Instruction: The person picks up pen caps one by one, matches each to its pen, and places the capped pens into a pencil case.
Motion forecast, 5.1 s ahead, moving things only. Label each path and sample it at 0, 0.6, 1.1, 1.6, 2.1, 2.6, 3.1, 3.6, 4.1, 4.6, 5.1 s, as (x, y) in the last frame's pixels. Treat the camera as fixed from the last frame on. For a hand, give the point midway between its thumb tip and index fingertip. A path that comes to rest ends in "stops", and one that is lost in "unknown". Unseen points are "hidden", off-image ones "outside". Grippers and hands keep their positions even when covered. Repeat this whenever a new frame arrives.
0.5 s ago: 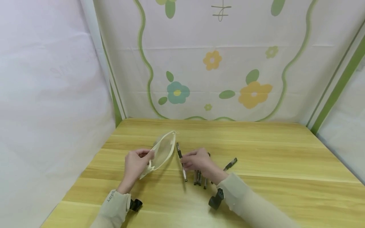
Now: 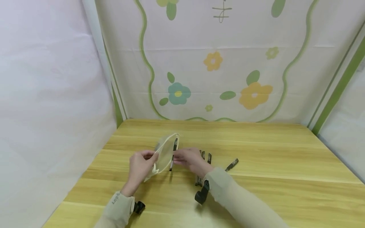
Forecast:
black capped gel pen: (198, 177) (198, 177) (198, 177) (188, 167) (186, 167) (186, 168) (184, 165) (186, 157) (178, 155) (164, 153) hidden
right hand: (173, 154) (183, 152) (196, 160) (188, 164) (186, 167) (186, 168) (183, 163) (187, 157) (178, 154) (175, 150) (198, 156)

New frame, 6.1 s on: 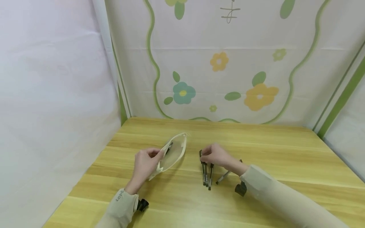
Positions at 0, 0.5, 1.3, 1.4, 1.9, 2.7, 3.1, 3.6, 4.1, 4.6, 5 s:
cream mesh pencil case: (172, 154) (172, 154) (172, 154) (172, 154) (172, 155) (172, 154) (172, 154) (172, 154) (174, 156) (177, 158) (177, 159)
black capped gel pen: (202, 168) (200, 168) (193, 171) (193, 172) (192, 173) (194, 173) (204, 166) (194, 152) (189, 153) (187, 153) (181, 155)
left hand: (163, 154) (164, 154) (164, 154) (164, 154) (164, 154) (163, 154) (162, 153) (163, 153) (166, 155) (170, 159) (172, 159)
right hand: (201, 159) (197, 158) (191, 170) (190, 171) (188, 173) (193, 174) (202, 168) (194, 154) (188, 155) (187, 153) (185, 154)

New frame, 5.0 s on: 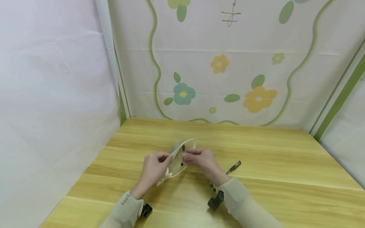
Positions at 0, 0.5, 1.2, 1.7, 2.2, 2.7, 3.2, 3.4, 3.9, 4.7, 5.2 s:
black capped gel pen: (208, 172) (208, 172) (205, 168) (203, 170) (205, 171) (206, 169) (205, 167) (203, 166) (189, 164) (174, 164) (174, 162)
right hand: (185, 154) (204, 158) (203, 163) (200, 165) (200, 167) (202, 164) (200, 162) (199, 161) (188, 158) (185, 151) (181, 165)

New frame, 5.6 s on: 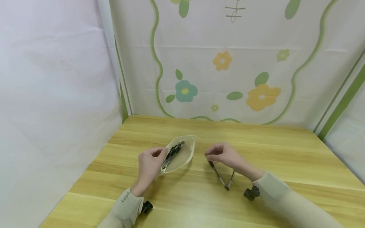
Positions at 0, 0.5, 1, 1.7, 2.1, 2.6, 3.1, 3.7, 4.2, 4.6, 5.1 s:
black capped gel pen: (217, 172) (217, 172) (216, 172) (216, 170) (216, 169) (217, 167) (213, 163) (200, 153) (189, 154) (178, 158) hidden
right hand: (207, 158) (215, 168) (213, 168) (211, 169) (212, 167) (214, 163) (211, 159) (200, 150) (190, 151) stops

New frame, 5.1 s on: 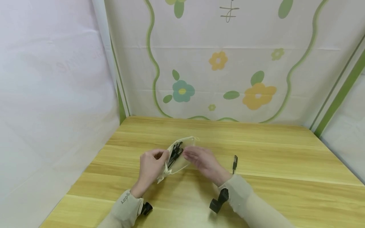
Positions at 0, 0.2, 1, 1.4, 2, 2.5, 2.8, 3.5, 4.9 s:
black capped gel pen: (234, 172) (234, 172) (234, 172) (234, 172) (234, 172) (228, 174) (226, 174) (230, 172) (223, 169)
right hand: (185, 150) (187, 149) (222, 153) (233, 158) (241, 159) (231, 165) (226, 167) (226, 170) (220, 167)

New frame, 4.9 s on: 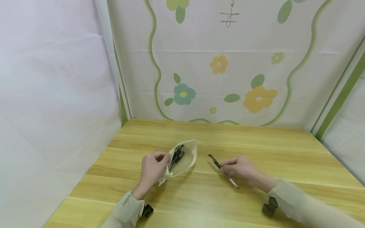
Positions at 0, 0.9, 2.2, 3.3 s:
black capped gel pen: (224, 171) (201, 162) hidden hidden
left hand: (170, 158) (169, 158) (169, 158) (177, 163)
right hand: (221, 169) (200, 159) (190, 154) (226, 145)

